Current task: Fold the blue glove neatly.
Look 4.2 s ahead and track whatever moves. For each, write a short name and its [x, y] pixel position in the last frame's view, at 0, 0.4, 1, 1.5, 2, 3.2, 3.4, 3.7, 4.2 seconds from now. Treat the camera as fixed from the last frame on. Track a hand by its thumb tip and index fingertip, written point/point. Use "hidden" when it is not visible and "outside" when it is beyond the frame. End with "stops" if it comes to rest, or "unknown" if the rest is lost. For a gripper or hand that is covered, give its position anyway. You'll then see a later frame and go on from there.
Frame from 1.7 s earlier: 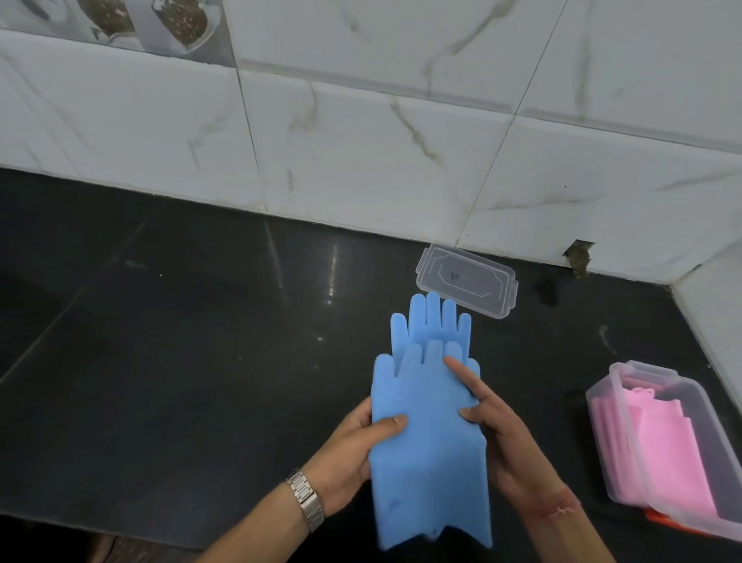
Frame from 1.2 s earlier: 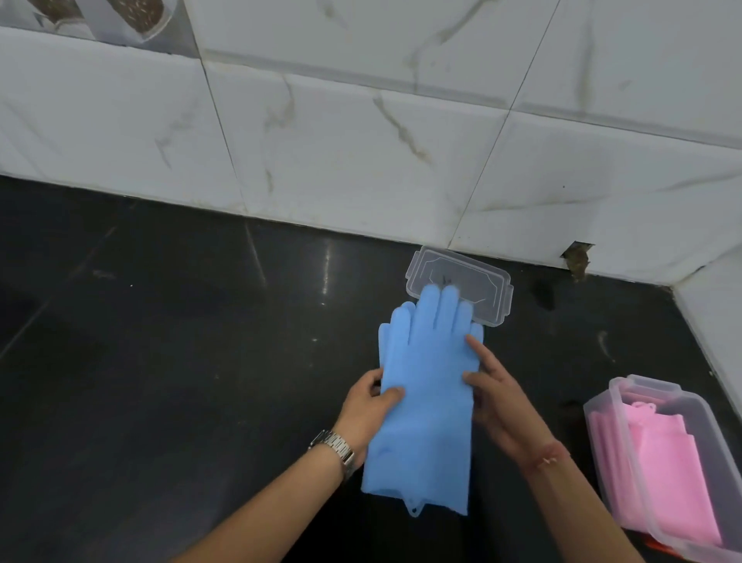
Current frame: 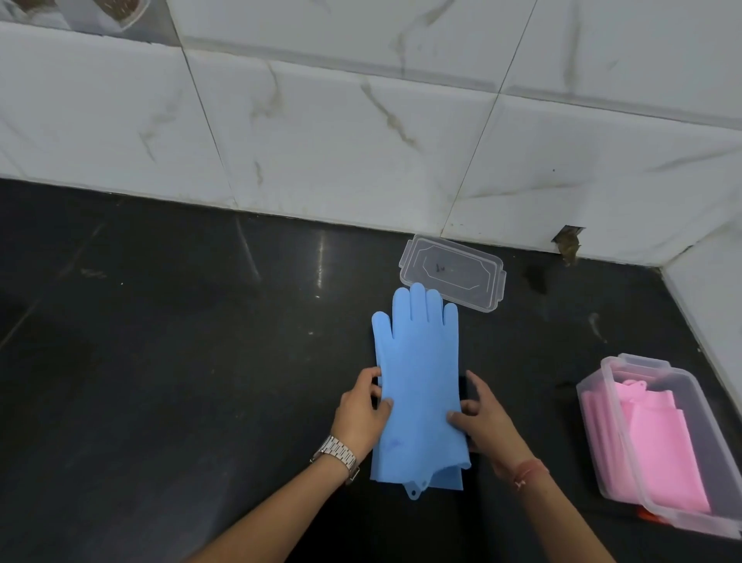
blue rubber glove: [441, 478] [441, 478] hidden hidden hidden [438, 400] [436, 395] [440, 393] [447, 390]
left hand: [390, 396]/[384, 370] [388, 363]/[386, 347] [383, 356]/[374, 362] [385, 353]/[371, 363] [370, 384]/[378, 366] [392, 399]/[391, 399] [394, 410]/[394, 398] [392, 416]/[398, 407] [395, 383]/[389, 384]
right hand: [445, 416]/[467, 370] [444, 425]/[468, 375] [443, 437]/[471, 387] [444, 440]/[453, 425] [438, 456]/[452, 455] [453, 427]/[455, 411] [446, 415]/[443, 387] [445, 428]/[445, 428] [454, 399]/[445, 409]

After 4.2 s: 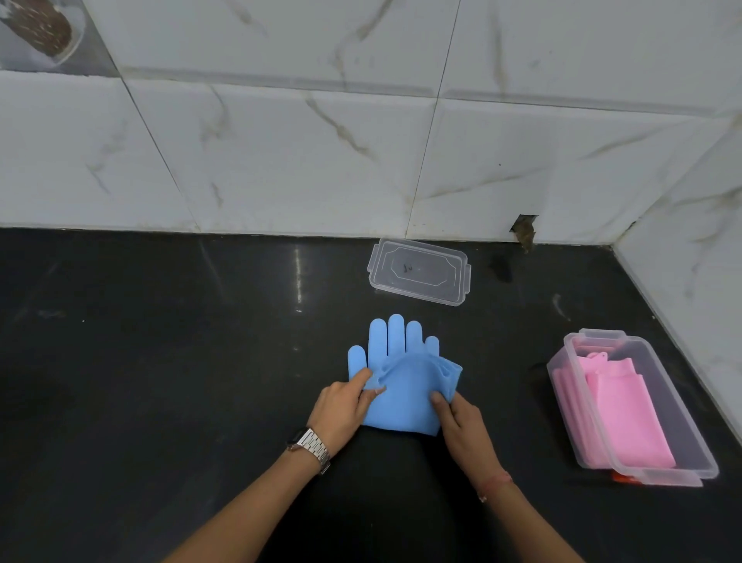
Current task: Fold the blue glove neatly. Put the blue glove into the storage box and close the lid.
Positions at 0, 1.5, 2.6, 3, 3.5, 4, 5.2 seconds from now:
blue rubber glove: [406, 389] [398, 353] [400, 360] [400, 355] [394, 354] [404, 431] [647, 389]
left hand: [373, 384]/[367, 387] [383, 335]/[386, 314] [398, 340]/[398, 311] [396, 345]/[395, 313] [335, 454]/[330, 411] [346, 482]/[348, 454] [635, 399]/[600, 380]
right hand: [429, 392]/[422, 403] [410, 337]/[409, 312] [405, 334]/[412, 305] [402, 336]/[410, 306] [410, 360]/[445, 347] [414, 441]/[415, 419] [657, 395]/[655, 371]

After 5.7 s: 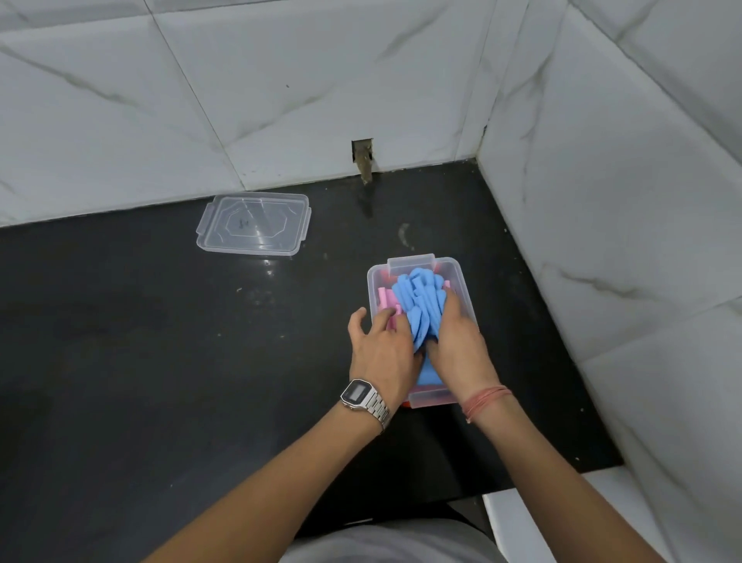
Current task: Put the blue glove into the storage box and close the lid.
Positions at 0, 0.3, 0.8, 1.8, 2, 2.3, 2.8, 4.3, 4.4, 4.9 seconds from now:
blue rubber glove: [422, 319] [426, 328] [431, 331] [425, 327] [425, 327] [428, 330] [422, 334] [426, 304] stops
left hand: [421, 341]/[405, 324] [410, 339]/[397, 283] [429, 339]/[435, 299] [457, 328]/[445, 281] [459, 325]/[448, 280] [411, 320]/[421, 287] [408, 336]/[423, 293] [310, 267]/[316, 262] [300, 261]/[302, 256] [302, 257]/[297, 251]
right hand: [425, 322]/[443, 280] [441, 311]/[450, 260] [443, 316]/[427, 289] [473, 316]/[462, 299] [474, 317]/[465, 296] [440, 355]/[416, 324] [438, 351]/[429, 292] [468, 325]/[463, 295] [468, 320]/[463, 293] [462, 294]/[458, 268]

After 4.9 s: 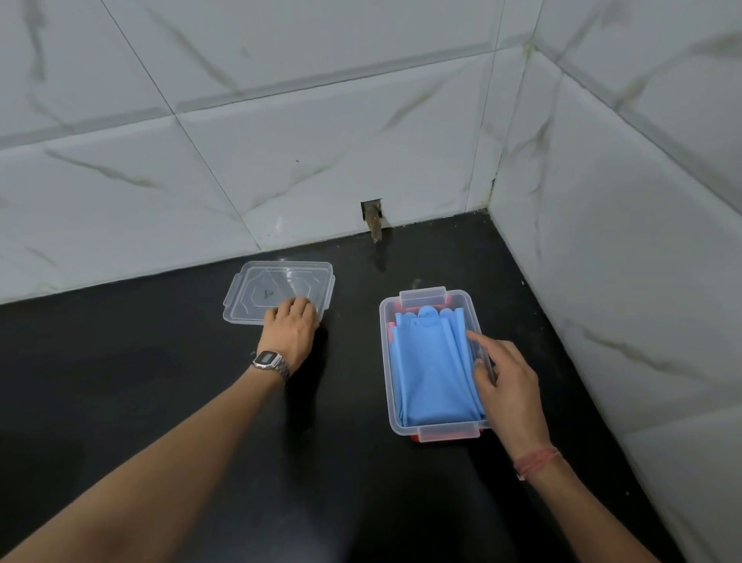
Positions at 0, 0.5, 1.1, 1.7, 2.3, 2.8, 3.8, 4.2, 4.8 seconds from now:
clear plastic lid: [279, 291] [301, 294] [434, 363] [437, 360] [440, 362] [439, 364] [435, 368] [439, 373] [439, 380]
clear storage box with red latches: [437, 364] [437, 364] [437, 364] [437, 364] [437, 364] [439, 369] [437, 378] [439, 383] [439, 387]
left hand: [313, 319]/[308, 312] [282, 294]/[265, 281] [381, 296]/[386, 289] [390, 305]/[392, 299] [397, 275]/[393, 298] [397, 309]/[383, 321] [455, 372]/[436, 326] [469, 381]/[458, 331] [450, 459]/[446, 424]
right hand: [477, 359]/[471, 331] [477, 361]/[470, 333] [473, 352]/[480, 313] [477, 353]/[478, 315] [448, 267]/[455, 304] [462, 304]/[471, 331] [470, 348]/[475, 366] [494, 435]/[462, 441] [456, 457]/[444, 443]

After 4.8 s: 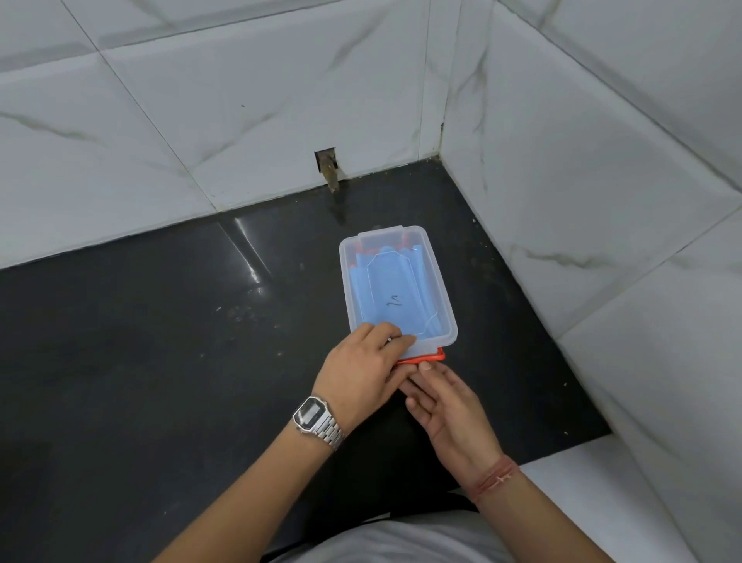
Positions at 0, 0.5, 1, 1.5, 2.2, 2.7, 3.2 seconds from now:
clear plastic lid: [398, 293] [394, 295] [386, 355] [412, 312] [421, 299] [420, 296] [422, 288]
clear storage box with red latches: [398, 297] [394, 299] [387, 357] [412, 314] [420, 302] [419, 299] [421, 291]
left hand: [413, 367]/[409, 339] [417, 352]/[416, 342] [383, 298]/[378, 300] [360, 291]/[367, 307] [456, 373]/[452, 338] [454, 364]/[444, 344] [451, 343]/[447, 329]
right hand: [418, 364]/[407, 356] [417, 356]/[410, 355] [467, 321]/[454, 318] [470, 340]/[458, 335] [476, 347]/[457, 342] [479, 351]/[455, 343] [471, 340]/[474, 328]

